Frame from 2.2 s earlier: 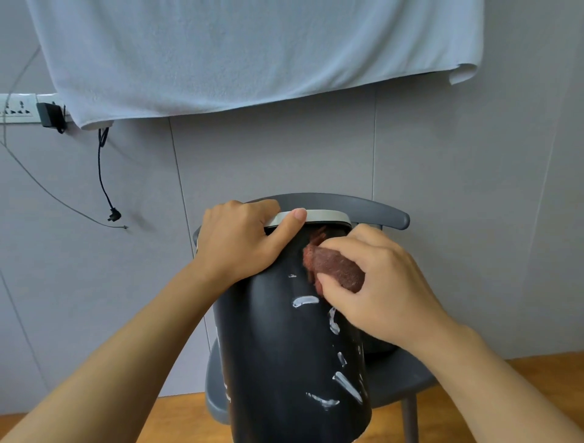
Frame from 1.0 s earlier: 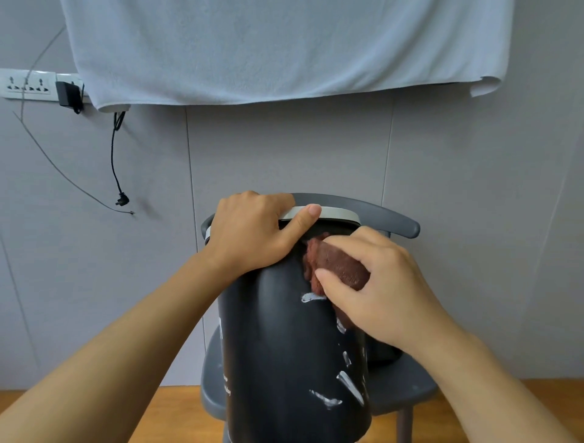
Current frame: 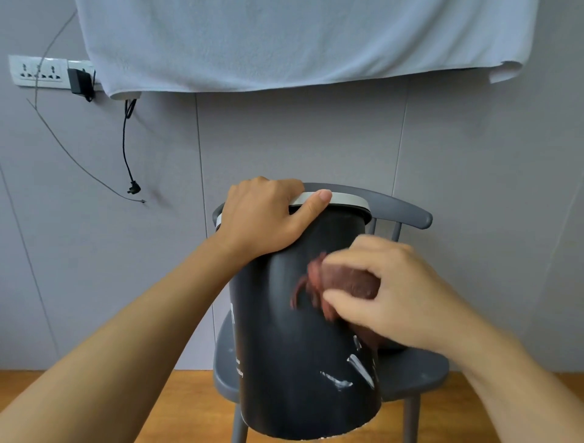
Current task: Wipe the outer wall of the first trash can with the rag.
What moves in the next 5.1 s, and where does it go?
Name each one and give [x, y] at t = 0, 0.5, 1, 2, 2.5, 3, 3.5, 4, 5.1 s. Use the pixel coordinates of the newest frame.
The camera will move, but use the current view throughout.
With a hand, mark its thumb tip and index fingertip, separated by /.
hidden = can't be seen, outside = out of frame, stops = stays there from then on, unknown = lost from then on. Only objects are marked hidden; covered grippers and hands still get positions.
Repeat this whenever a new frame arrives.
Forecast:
black trash can with light gray rim: [301, 315] [302, 315] [302, 312] [294, 296] [296, 294] [297, 295] [297, 294] [290, 295] [290, 294]
reddish-brown rag: [341, 283] [350, 259] [339, 314] [339, 381] [338, 359] [347, 348] [320, 333] [384, 326] [374, 278]
left hand: [323, 191]/[276, 211] [322, 192]/[276, 212] [318, 191]/[272, 210] [306, 185]/[260, 203] [309, 185]/[263, 202] [309, 185]/[263, 204] [313, 186]/[266, 204] [298, 186]/[254, 203] [287, 182]/[290, 185]
right hand: [327, 292]/[319, 277] [333, 269]/[327, 245] [325, 331]/[325, 321] [329, 400]/[331, 390] [321, 377]/[314, 355] [330, 366]/[322, 329] [301, 353]/[308, 319] [379, 297]/[376, 304] [385, 287]/[386, 258]

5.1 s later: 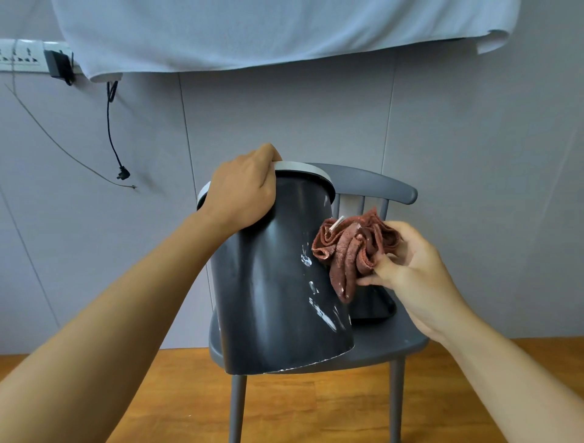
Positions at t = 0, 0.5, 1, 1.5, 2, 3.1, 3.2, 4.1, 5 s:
black trash can with light gray rim: [276, 268] [277, 272] [276, 273] [279, 274] [284, 278] [277, 270] [277, 271] [270, 266] [269, 278]
reddish-brown rag: [354, 249] [354, 268] [337, 250] [340, 249] [324, 240] [330, 359] [335, 345] [361, 329] [342, 248]
left hand: [268, 160]/[272, 163] [292, 162]/[272, 169] [301, 165]/[270, 171] [307, 166]/[276, 173] [320, 170]/[290, 175] [306, 165]/[278, 172] [308, 166]/[280, 171] [285, 165]/[260, 168] [290, 164]/[255, 179]
right hand: [364, 257]/[364, 230] [351, 250]/[372, 250] [331, 259]/[340, 226] [331, 242]/[335, 222] [314, 247]/[319, 209] [324, 367]/[305, 344] [328, 351]/[313, 327] [353, 324]/[343, 299] [340, 239]/[334, 222]

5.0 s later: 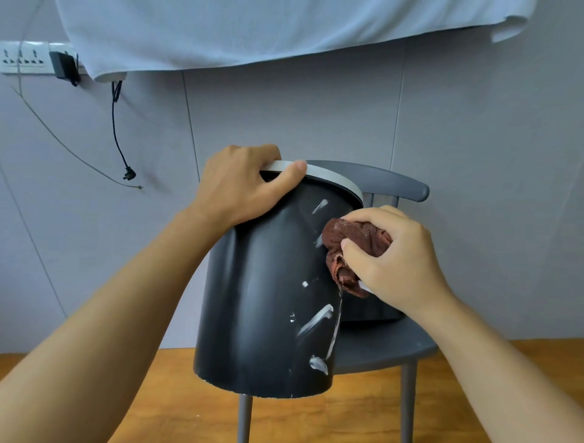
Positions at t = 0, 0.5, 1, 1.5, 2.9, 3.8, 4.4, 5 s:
black trash can with light gray rim: [276, 280] [282, 287] [300, 290] [303, 293] [297, 292] [294, 276] [284, 267] [282, 266]
reddish-brown rag: [351, 248] [367, 229] [352, 221] [361, 222] [353, 245] [346, 312] stops
left hand: [297, 161]/[260, 177] [307, 159]/[271, 179] [315, 163]/[287, 187] [320, 165]/[290, 190] [302, 162]/[278, 186] [303, 156]/[279, 183] [285, 154]/[259, 173] [283, 154]/[258, 174]
right hand: [350, 239]/[343, 222] [363, 221]/[360, 204] [341, 216]/[343, 191] [352, 216]/[350, 194] [348, 246]/[339, 217] [337, 314]/[320, 298] [334, 312]/[317, 297] [336, 310]/[320, 292]

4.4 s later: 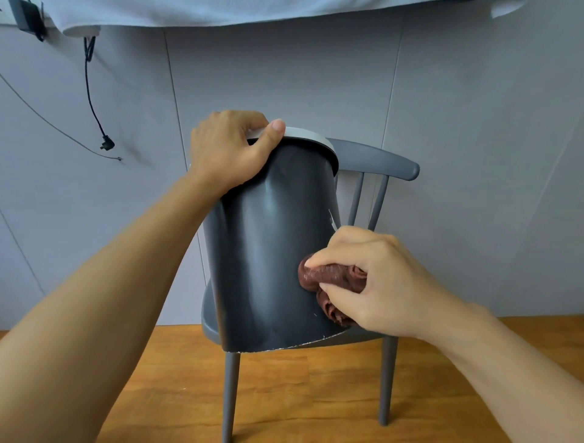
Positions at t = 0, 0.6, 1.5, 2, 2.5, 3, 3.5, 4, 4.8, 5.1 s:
black trash can with light gray rim: [273, 239] [270, 238] [263, 238] [256, 244] [286, 250] [296, 259] [294, 259] [290, 259] [289, 254] [288, 253]
reddish-brown rag: [331, 283] [334, 283] [363, 254] [357, 247] [371, 209] [351, 185] [338, 191] [350, 205] [333, 267] [333, 226]
left hand: [276, 120]/[247, 141] [274, 120]/[246, 142] [243, 121]/[256, 126] [246, 122]/[264, 128] [297, 127]/[261, 148] [301, 133]/[280, 153] [302, 129]/[284, 152] [289, 128]/[269, 151] stops
right hand: [322, 283]/[305, 267] [324, 281]/[308, 262] [357, 234]/[350, 219] [350, 228]/[344, 212] [364, 196]/[362, 178] [346, 173]/[346, 157] [331, 187]/[332, 171] [342, 199]/[339, 184] [321, 270]/[310, 252] [323, 219]/[315, 204]

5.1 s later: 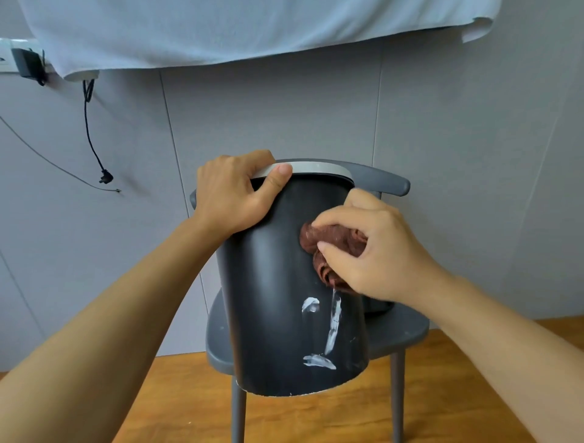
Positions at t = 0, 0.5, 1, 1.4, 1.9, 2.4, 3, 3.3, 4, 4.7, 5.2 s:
black trash can with light gray rim: [289, 279] [290, 274] [286, 274] [284, 271] [284, 270] [280, 268] [282, 268] [281, 265] [287, 263] [287, 265] [280, 260]
reddish-brown rag: [331, 249] [334, 240] [338, 253] [348, 298] [353, 299] [358, 298] [326, 275] [330, 327] [344, 389] [388, 375] [373, 401]
left hand: [284, 159]/[266, 178] [284, 158]/[261, 176] [282, 159]/[255, 179] [273, 159]/[244, 181] [274, 160]/[244, 181] [269, 159]/[238, 181] [271, 159]/[241, 180] [273, 160]/[242, 179] [286, 159]/[252, 176] [285, 160]/[250, 180] [263, 159]/[247, 180]
right hand: [322, 243]/[313, 230] [327, 232]/[320, 216] [331, 244]/[320, 228] [337, 287]/[325, 274] [341, 293]/[334, 276] [345, 287]/[339, 272] [317, 267]/[306, 250] [321, 323]/[304, 318] [332, 382]/[316, 378] [370, 360]/[356, 346] [358, 390]/[341, 381]

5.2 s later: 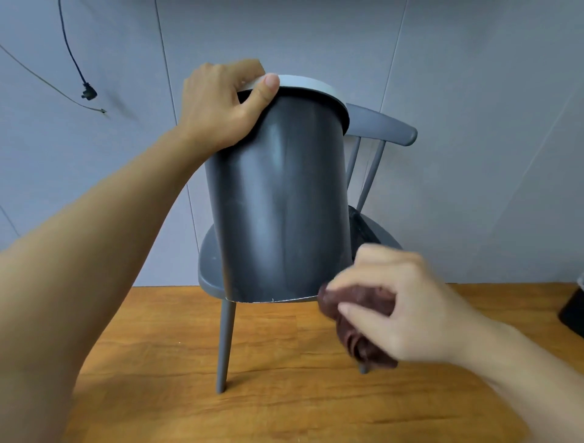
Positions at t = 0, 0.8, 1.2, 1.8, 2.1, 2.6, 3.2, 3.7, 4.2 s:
black trash can with light gray rim: [278, 190] [269, 198] [283, 205] [279, 203] [282, 203] [279, 199] [280, 204] [274, 194] [280, 195]
reddish-brown rag: [357, 316] [366, 226] [374, 173] [324, 149] [314, 218] [315, 163] [316, 126] [323, 263] [345, 316]
left hand: [271, 72]/[250, 98] [274, 73]/[258, 90] [294, 80]/[265, 98] [276, 74]/[245, 101] [285, 75]/[251, 101] [271, 74]/[236, 103] [275, 79]/[243, 102] [268, 76]/[228, 100] [283, 77]/[239, 100]
right hand: [344, 307]/[329, 298] [359, 209]/[353, 197] [357, 168]/[379, 140] [343, 136]/[326, 116] [304, 228]/[301, 195] [303, 174]/[308, 139] [313, 137]/[306, 102] [316, 276]/[302, 244] [338, 324]/[316, 297]

